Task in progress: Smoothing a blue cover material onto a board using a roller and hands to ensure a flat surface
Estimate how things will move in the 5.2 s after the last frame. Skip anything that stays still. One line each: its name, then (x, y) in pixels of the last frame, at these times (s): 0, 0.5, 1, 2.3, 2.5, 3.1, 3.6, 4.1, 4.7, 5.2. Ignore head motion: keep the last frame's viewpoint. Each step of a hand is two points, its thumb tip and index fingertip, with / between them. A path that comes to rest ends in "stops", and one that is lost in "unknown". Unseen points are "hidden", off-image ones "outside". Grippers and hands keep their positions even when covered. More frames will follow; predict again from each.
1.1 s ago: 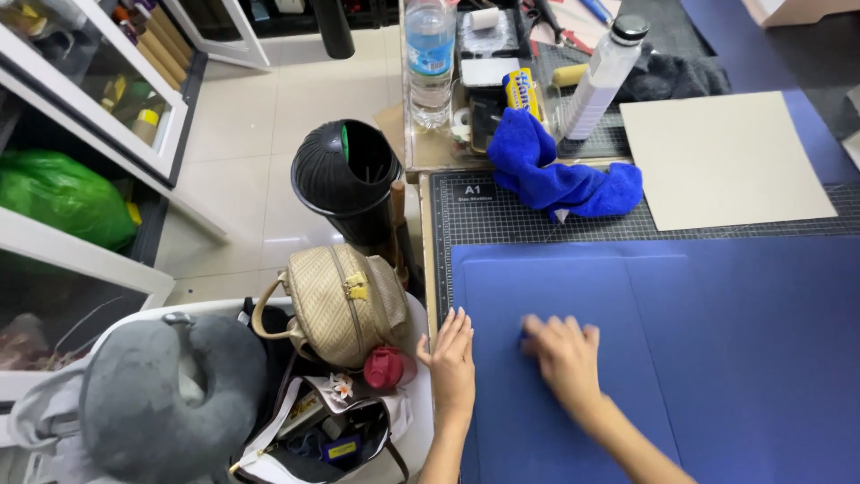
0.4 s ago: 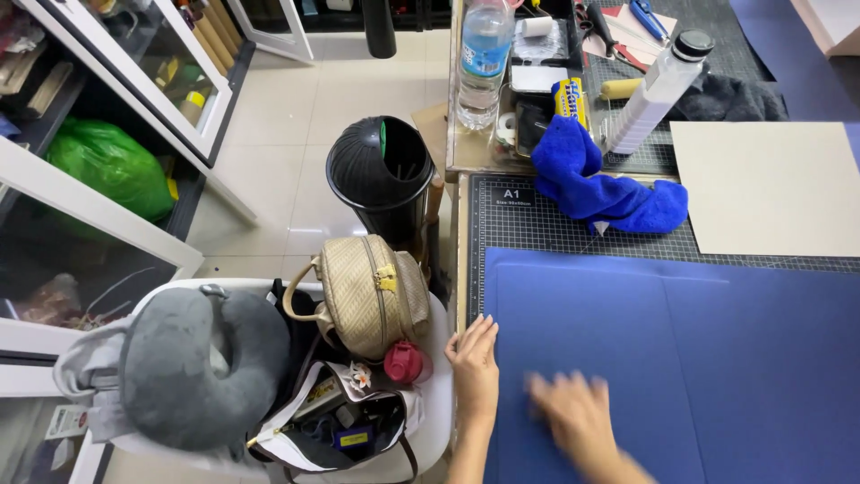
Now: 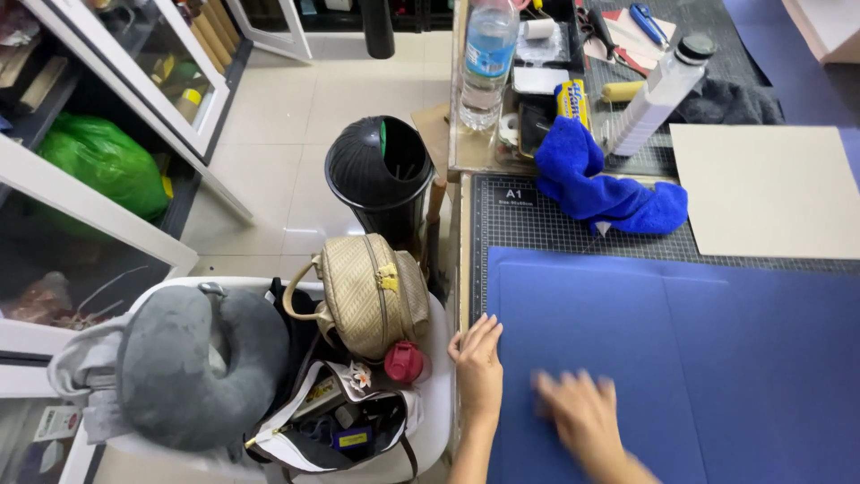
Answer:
small blue smoothing tool: (543, 402) (533, 344) (532, 409) (516, 425) (521, 329) (530, 273) (518, 341) (541, 267) (560, 374) (582, 266)
left hand: (493, 338)/(504, 328) (493, 338)/(504, 329) (492, 340)/(504, 328) (490, 334)/(498, 320) (478, 335)/(478, 307) (479, 334)/(480, 306) (484, 334)/(486, 306) (489, 338)/(489, 306) (501, 333)/(500, 300) (504, 335)/(502, 300)
right hand: (541, 399)/(537, 376) (533, 360)/(534, 339) (533, 409)/(529, 384) (526, 411)/(515, 387) (527, 331)/(519, 310) (528, 289)/(529, 266) (528, 334)/(520, 309) (534, 284)/(541, 260) (564, 365)/(562, 347) (579, 284)/(581, 263)

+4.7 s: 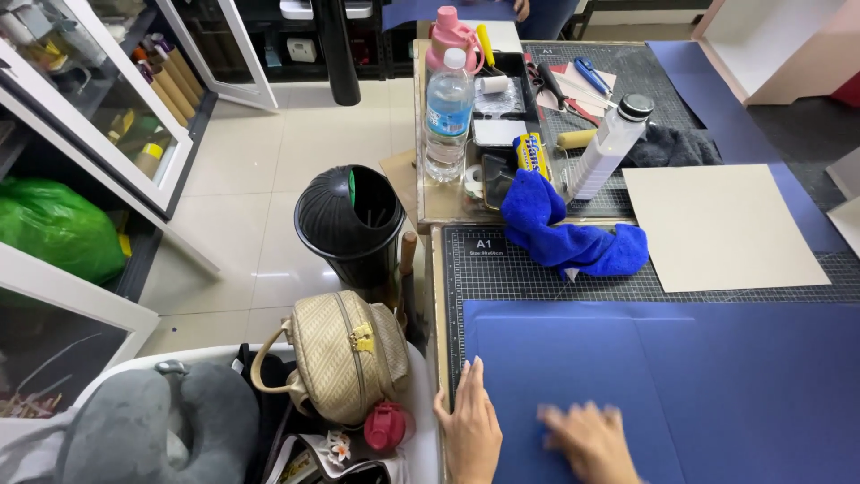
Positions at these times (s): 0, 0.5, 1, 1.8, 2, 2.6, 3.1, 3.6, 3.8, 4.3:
small blue smoothing tool: (548, 432) (558, 314) (544, 354) (560, 415) (522, 327) (525, 372) (539, 427) outside outside outside
left hand: (485, 394)/(480, 360) (488, 394)/(483, 358) (488, 396)/(485, 359) (490, 397)/(484, 360) (488, 398)/(485, 361) (491, 396)/(488, 360) (492, 396)/(489, 366) outside outside outside
right hand: (551, 422)/(548, 402) (557, 332)/(557, 311) (554, 370)/(545, 353) (565, 409)/(554, 391) (525, 340)/(522, 324) (530, 371)/(523, 372) (539, 430)/(532, 408) outside outside outside

